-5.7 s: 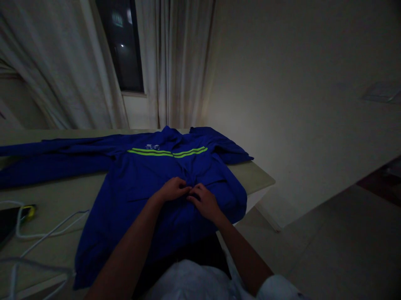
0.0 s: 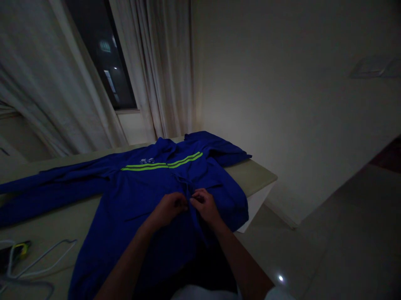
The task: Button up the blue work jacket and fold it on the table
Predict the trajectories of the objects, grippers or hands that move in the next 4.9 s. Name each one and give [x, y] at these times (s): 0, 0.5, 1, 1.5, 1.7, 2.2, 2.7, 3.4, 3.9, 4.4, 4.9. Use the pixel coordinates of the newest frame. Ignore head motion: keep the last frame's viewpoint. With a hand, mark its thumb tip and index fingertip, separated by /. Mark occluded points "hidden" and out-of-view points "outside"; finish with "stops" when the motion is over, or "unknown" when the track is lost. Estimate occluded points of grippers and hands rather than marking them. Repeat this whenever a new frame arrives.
left hand: [185, 210]/[185, 208] [183, 210]/[184, 206] [181, 208]/[187, 200] [179, 208]/[188, 201] [178, 208]/[186, 202] [178, 208]/[185, 206] [182, 208]/[180, 209] [180, 209]/[179, 211] [178, 210]/[178, 211] [181, 209]/[182, 207] [180, 207]/[180, 206]
right hand: [190, 200]/[191, 199] [188, 205]/[189, 206] [189, 206]/[190, 208] [188, 209]/[185, 206] [186, 209]/[186, 207] [185, 211]/[184, 206] [186, 211]/[186, 211] [184, 211]/[184, 210] [183, 208]/[183, 208] [184, 206]/[182, 206] [187, 211]/[180, 206]

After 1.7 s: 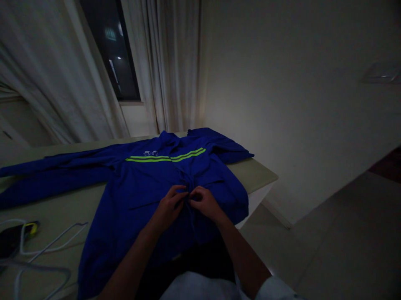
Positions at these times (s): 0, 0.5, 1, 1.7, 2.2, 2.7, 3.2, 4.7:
left hand: [181, 200]/[190, 195] [182, 200]/[188, 199] [186, 200]/[184, 201] [183, 201]/[182, 203] [181, 201]/[181, 203] [184, 201]/[185, 200] [183, 200]/[183, 199] [185, 201]/[188, 199]
right hand: [189, 202]/[189, 199] [188, 204]/[187, 199] [189, 204]/[189, 203] [187, 204]/[188, 202] [186, 201]/[186, 200] [187, 198]/[186, 199] [190, 203]/[183, 198] [182, 180]/[182, 179]

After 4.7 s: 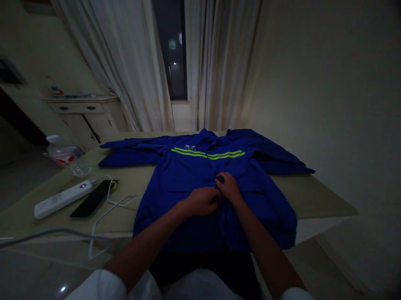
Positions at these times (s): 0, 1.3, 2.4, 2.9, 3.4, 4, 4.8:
left hand: [216, 200]/[220, 200] [213, 179]/[215, 181] [210, 181]/[210, 180] [208, 182]/[209, 181] [211, 180]/[211, 179] stops

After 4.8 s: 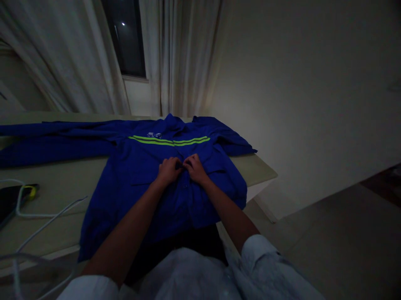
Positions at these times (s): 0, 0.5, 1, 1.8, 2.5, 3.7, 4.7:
left hand: [181, 168]/[180, 165] [180, 167]/[183, 165] [181, 165]/[180, 166] [176, 161]/[176, 164] [179, 159]/[178, 154] [178, 160]/[177, 156] [175, 160]/[178, 157]
right hand: [184, 164]/[183, 164] [183, 163]/[184, 164] [182, 163]/[182, 163] [182, 153]/[180, 147] [183, 148]/[181, 146] [181, 153]/[178, 149] [180, 123]/[182, 123]

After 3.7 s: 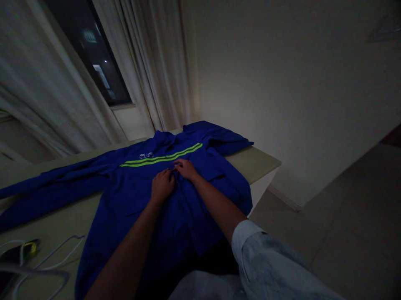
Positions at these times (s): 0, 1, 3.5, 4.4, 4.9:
blue work jacket with neon stripes: [180, 186] [175, 182] [176, 183] [177, 186] [172, 188]
right hand: [175, 167]/[171, 164] [170, 137]/[172, 136] [217, 123]/[218, 121] [186, 155]/[184, 147] [186, 159]/[184, 151]

